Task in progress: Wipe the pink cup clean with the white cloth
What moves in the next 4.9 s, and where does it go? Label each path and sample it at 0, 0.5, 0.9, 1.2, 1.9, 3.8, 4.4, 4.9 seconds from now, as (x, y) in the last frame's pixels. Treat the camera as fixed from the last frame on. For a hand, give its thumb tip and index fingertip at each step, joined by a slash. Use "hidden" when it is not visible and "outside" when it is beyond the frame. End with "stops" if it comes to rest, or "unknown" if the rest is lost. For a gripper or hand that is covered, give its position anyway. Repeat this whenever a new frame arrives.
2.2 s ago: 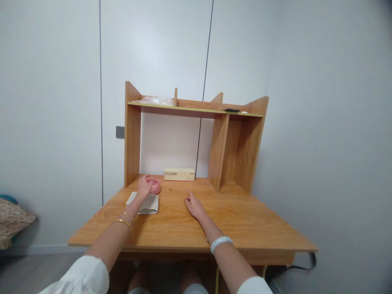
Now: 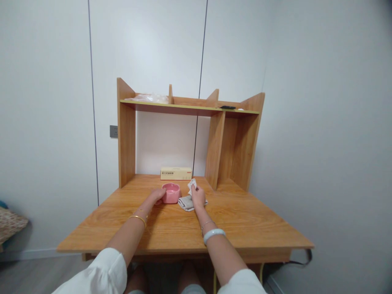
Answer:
white cloth: (189, 198) (187, 196) (185, 190) (180, 193) (186, 196) stops
left hand: (167, 186)/(165, 192) (166, 188)/(166, 190) (167, 190)/(165, 184) (167, 191)/(163, 183) (175, 197)/(168, 184) (175, 198)/(169, 191) (174, 195)/(165, 183) unknown
right hand: (193, 186)/(191, 191) (190, 183)/(186, 188) (187, 184)/(184, 182) (180, 189)/(180, 187) (177, 196)/(184, 189) (185, 190)/(193, 182) stops

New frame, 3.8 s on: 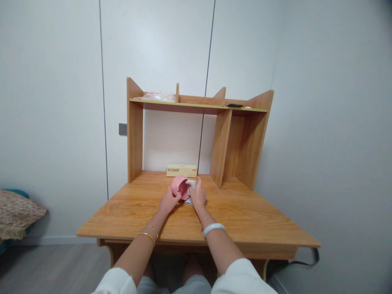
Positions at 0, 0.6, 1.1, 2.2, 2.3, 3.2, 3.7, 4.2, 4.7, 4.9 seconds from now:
left hand: (180, 194)/(175, 187) (180, 191)/(171, 179) unknown
right hand: (190, 186)/(198, 179) (190, 189)/(195, 180) (189, 187)/(195, 180) (191, 189)/(194, 182) (190, 190)/(195, 182) (191, 193)/(192, 190) (190, 192)/(195, 187) (189, 193)/(194, 188) (190, 190)/(197, 185) (189, 192)/(194, 188)

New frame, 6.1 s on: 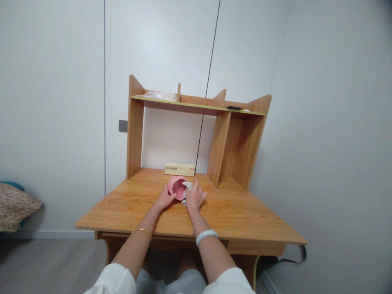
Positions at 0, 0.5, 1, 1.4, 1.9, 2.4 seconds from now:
left hand: (175, 196)/(173, 186) (174, 188)/(170, 181) (178, 191)/(174, 189) (173, 188)/(170, 184) (175, 189)/(169, 179) (175, 190)/(171, 182)

